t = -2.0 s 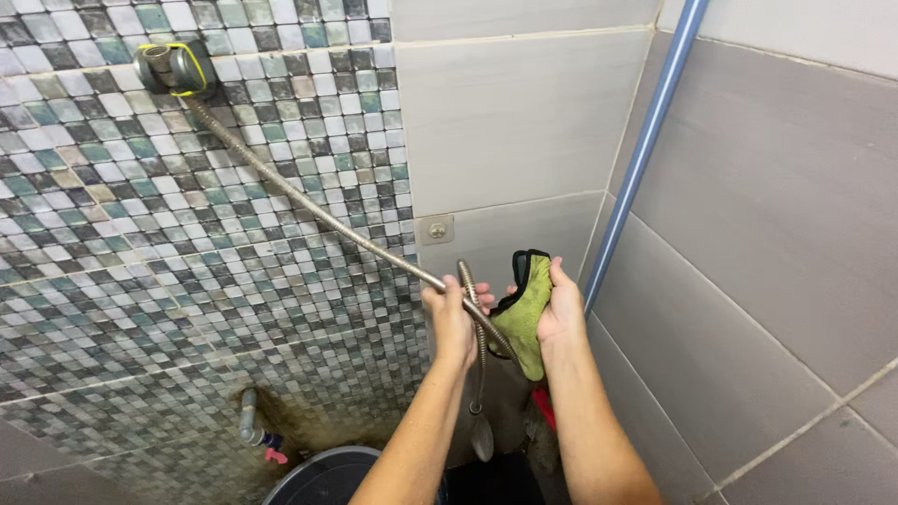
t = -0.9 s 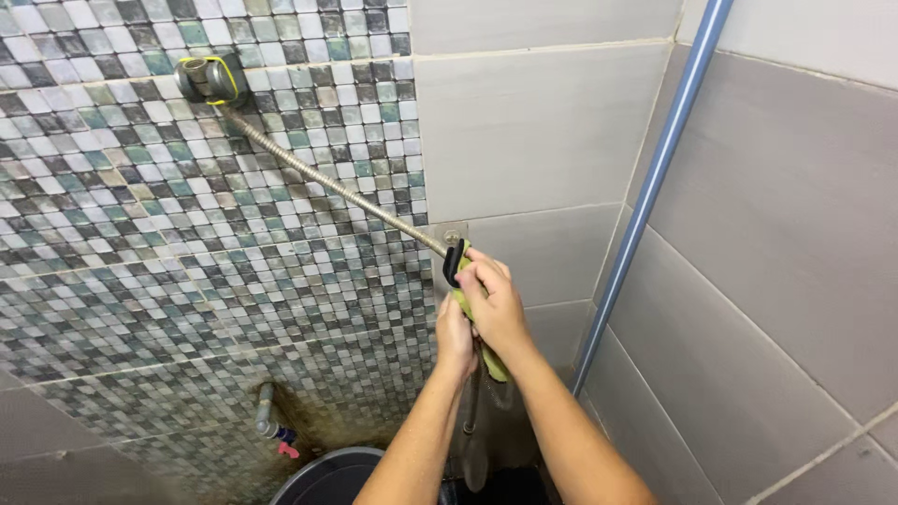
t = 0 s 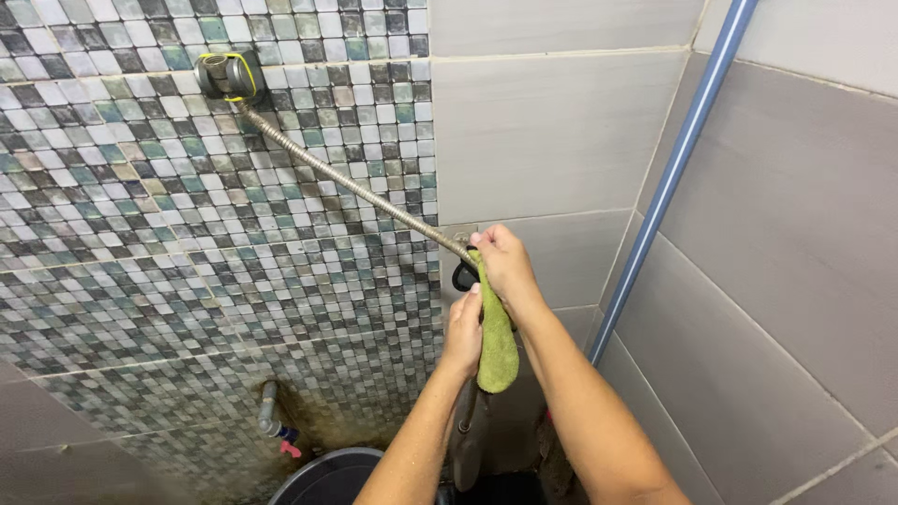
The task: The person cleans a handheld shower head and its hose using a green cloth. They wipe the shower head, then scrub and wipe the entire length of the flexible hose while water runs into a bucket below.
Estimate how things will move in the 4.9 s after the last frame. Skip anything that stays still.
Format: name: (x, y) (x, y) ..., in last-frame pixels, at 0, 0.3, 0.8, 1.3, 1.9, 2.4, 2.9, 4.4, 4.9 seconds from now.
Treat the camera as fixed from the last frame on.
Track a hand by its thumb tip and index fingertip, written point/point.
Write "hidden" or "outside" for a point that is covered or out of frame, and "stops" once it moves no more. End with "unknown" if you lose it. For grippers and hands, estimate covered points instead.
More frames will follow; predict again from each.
green cloth with black trim: (495, 334) (495, 325) (498, 345) (501, 338) (483, 328) (495, 343) (491, 334) (449, 357) (445, 340)
metal shower hose with handheld head: (464, 257) (475, 275) (464, 258) (475, 261) (460, 254) (465, 249) (478, 268) (411, 271) (421, 264)
left hand: (475, 287)/(500, 293) (469, 293)/(488, 306) (476, 291)/(501, 291) (482, 287)/(507, 298) (465, 286)/(489, 292) (476, 285)/(497, 291) (469, 293)/(491, 304) (439, 304)/(437, 299) (413, 295)/(424, 283)
right hand: (475, 235)/(479, 249) (489, 233)/(482, 245) (472, 276)/(489, 257) (486, 241)/(493, 247) (482, 269)/(482, 260) (474, 253)/(490, 250) (487, 241)/(486, 243) (425, 293)/(427, 284) (433, 263)/(437, 265)

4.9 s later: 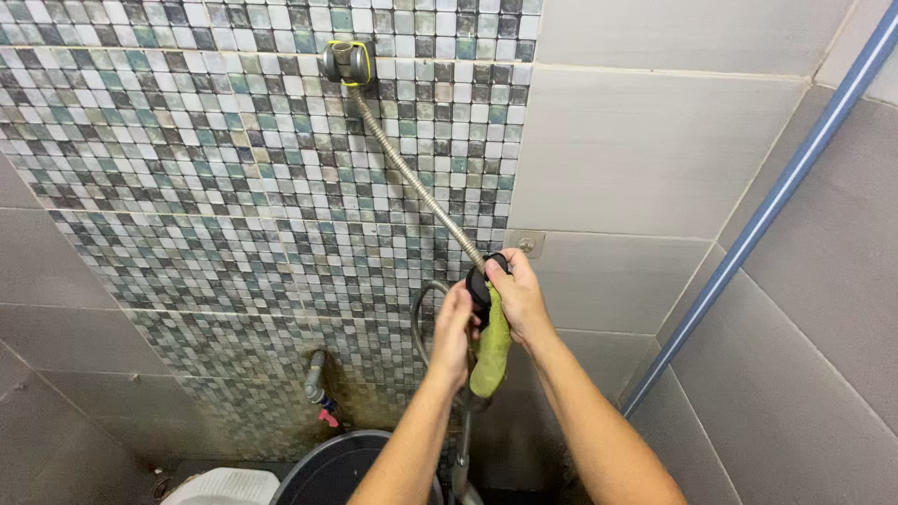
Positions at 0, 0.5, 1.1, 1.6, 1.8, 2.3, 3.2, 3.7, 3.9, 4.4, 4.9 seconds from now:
green cloth with black trim: (491, 341) (500, 343) (488, 349) (501, 348) (501, 328) (505, 336) (489, 326) (477, 313) stops
metal shower hose with handheld head: (477, 262) (475, 267) (471, 267) (475, 267) (478, 260) (481, 253) (464, 246) (455, 242) (456, 236) (455, 246) (461, 244)
left hand: (466, 292)/(477, 281) (477, 286)/(482, 273) (476, 292)/(486, 285) (494, 290)/(502, 284) (493, 276)/(499, 274) (484, 265)/(497, 275) (463, 262)/(479, 268) (467, 251)/(474, 253) (462, 246)/(475, 260) (453, 259)/(468, 276) (476, 258)/(479, 258)
right hand: (491, 263)/(494, 266) (496, 256)/(490, 265) (484, 271)/(488, 266) (499, 264)/(498, 264) (509, 265)/(508, 260) (507, 273)/(503, 276) (475, 251)/(478, 255) (479, 262)/(467, 257) (468, 275)/(471, 258) (471, 257)/(473, 270) (483, 253)/(481, 255)

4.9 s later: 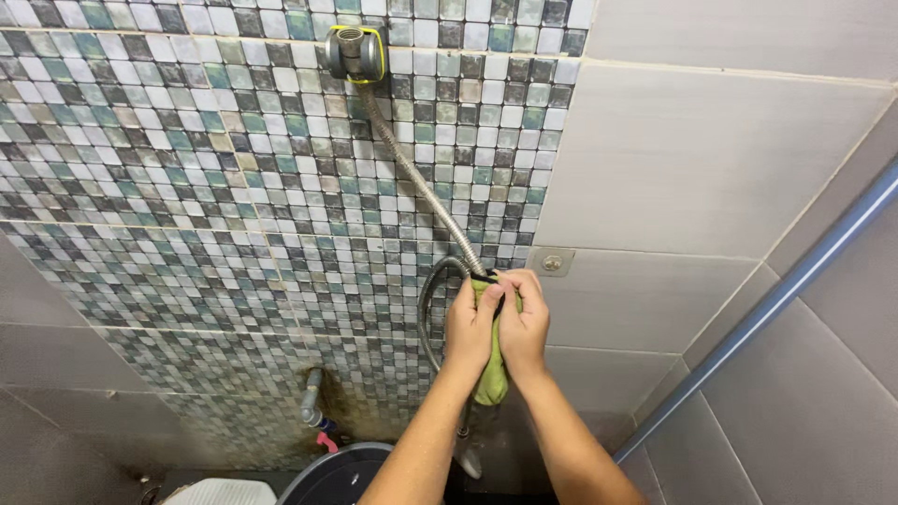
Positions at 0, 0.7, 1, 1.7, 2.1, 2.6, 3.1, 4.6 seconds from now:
green cloth with black trim: (492, 358) (483, 366) (485, 363) (476, 277) (482, 265) (481, 267) (478, 267) (478, 348)
left hand: (495, 285)/(497, 282) (464, 279)/(477, 298) (457, 282)/(478, 291) (446, 269)/(478, 274) (474, 276)/(485, 268) (470, 242)/(475, 251) (459, 231)/(464, 249) (453, 253)/(468, 272)
right hand: (504, 281)/(501, 282) (487, 283)/(489, 292) (485, 277)/(487, 292) (478, 288)/(487, 260) (496, 291)/(497, 274) (474, 286)/(483, 291) (470, 297)/(481, 305) (483, 287)/(475, 311)

